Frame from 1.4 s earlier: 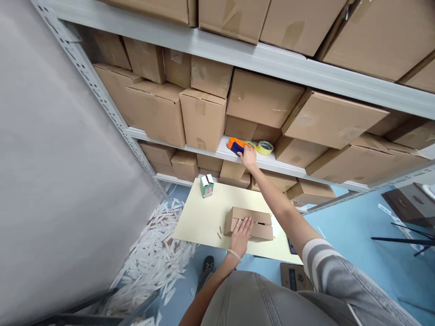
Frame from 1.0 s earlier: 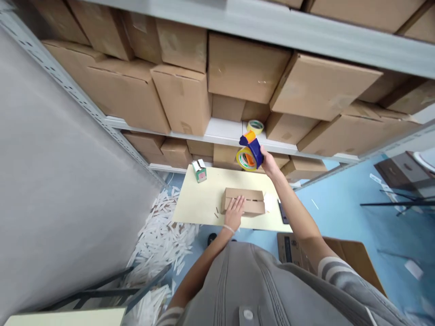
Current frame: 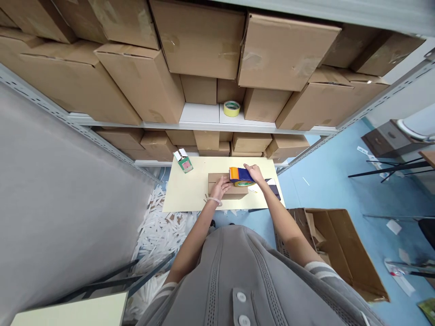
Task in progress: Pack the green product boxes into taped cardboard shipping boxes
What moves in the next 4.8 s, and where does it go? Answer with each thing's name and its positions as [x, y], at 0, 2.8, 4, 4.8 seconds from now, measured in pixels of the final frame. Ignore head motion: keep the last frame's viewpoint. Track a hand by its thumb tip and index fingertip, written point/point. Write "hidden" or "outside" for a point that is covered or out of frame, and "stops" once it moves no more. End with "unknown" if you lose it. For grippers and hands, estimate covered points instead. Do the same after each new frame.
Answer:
orange and blue tape dispenser: [241, 176] [219, 178] [269, 185] [259, 183]
left hand: [223, 176]/[229, 178] [220, 190]/[216, 175] [217, 197]/[218, 173] [218, 197]/[218, 174]
right hand: [244, 165]/[252, 173] [222, 166]/[229, 172] [273, 175]/[276, 180] [262, 173]/[264, 174]

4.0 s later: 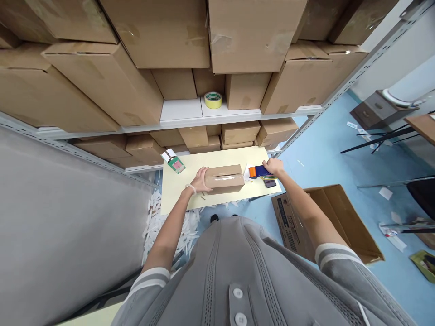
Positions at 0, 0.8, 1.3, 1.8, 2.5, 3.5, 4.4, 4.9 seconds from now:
orange and blue tape dispenser: [262, 173] [252, 173] [257, 173] [263, 172] [220, 124] [189, 110] stops
left hand: [212, 192]/[209, 169] [213, 192]/[210, 169] [213, 192]/[210, 169] [214, 193]/[211, 169] [213, 193]/[210, 169] [212, 193]/[209, 169] [209, 177]/[201, 174] [208, 177]/[202, 173]
right hand: [264, 162]/[268, 167] [253, 161]/[255, 163] unknown

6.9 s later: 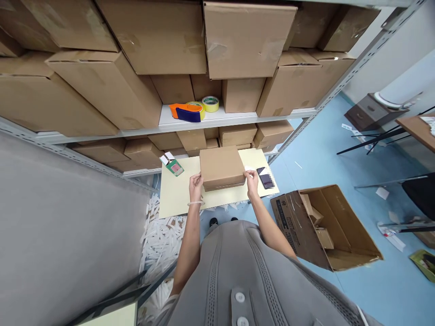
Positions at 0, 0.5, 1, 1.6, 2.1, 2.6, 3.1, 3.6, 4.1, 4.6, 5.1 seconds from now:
small cardboard shipping box: [222, 168] [222, 165] [220, 167] [200, 182] [166, 218] [130, 317] outside outside outside outside outside
left hand: [202, 178]/[200, 174] [202, 187]/[199, 172] [186, 183]/[191, 182] [170, 210]/[170, 210] [142, 270]/[144, 268] unknown
right hand: [246, 173]/[248, 173] [244, 181]/[244, 168] [244, 177]/[245, 177] [230, 184]/[232, 184] [200, 201]/[201, 199] unknown

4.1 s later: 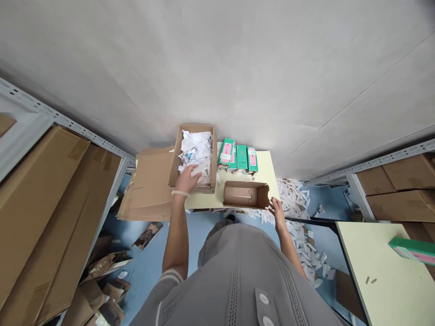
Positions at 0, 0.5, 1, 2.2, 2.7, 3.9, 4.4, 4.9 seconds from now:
crumpled white packing paper: hidden [193, 168] [187, 159] [245, 191] [239, 194] stops
strip of white packing paper: hidden hidden hidden hidden hidden [187, 174] [239, 186] [235, 193]
left hand: [203, 176]/[200, 170] [200, 174]/[199, 165] [187, 163]/[192, 161] [239, 200]/[253, 195] [230, 182]/[235, 173] [191, 172]/[192, 173] [233, 194]/[238, 191] [222, 196]/[221, 184]
right hand: [273, 200]/[271, 198] [260, 196]/[263, 193] [260, 196]/[261, 193] [259, 197]/[259, 195] stops

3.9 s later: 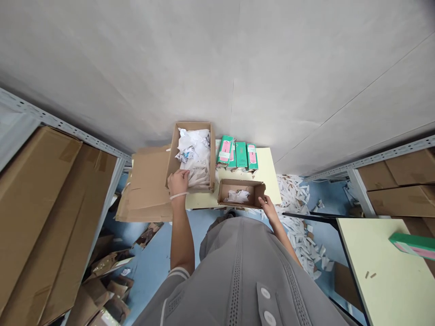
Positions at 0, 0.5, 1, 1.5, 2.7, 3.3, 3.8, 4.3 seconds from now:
small cardboard shipping box: [241, 194] [242, 194] [241, 193] [240, 193] [378, 257] outside outside outside
crumpled white packing paper: [237, 196] [237, 196] [237, 196] [237, 196] [380, 259] outside outside outside
strip of white packing paper: [186, 174] [239, 186] [236, 193] [236, 193] [363, 249] outside outside outside
left hand: [189, 172]/[190, 173] [233, 195]/[238, 192] [222, 197]/[221, 185] [219, 200]/[218, 200] [318, 235]/[314, 231] [402, 301]/[389, 298] outside outside
right hand: [260, 197]/[259, 195] [258, 197]/[258, 195] [257, 199]/[258, 196] [257, 201]/[258, 198] [389, 284]/[387, 271] outside outside outside

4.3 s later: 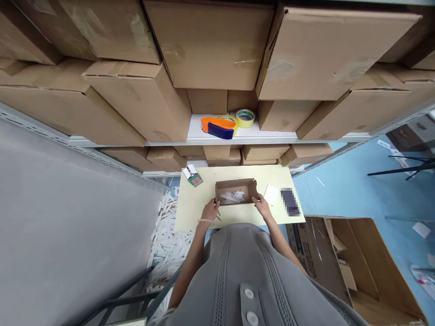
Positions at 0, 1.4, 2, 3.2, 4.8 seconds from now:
green and pink product box: [192, 176] [190, 181] [219, 190] [239, 196] [236, 200]
left hand: [218, 202]/[218, 200] [193, 181]/[186, 171] [201, 192]/[190, 185] [223, 201]/[224, 196] [224, 196]/[213, 189]
right hand: [253, 198]/[252, 194] [261, 197]/[262, 192] [248, 190]/[245, 180] [255, 196]/[255, 191] [249, 193]/[255, 182]

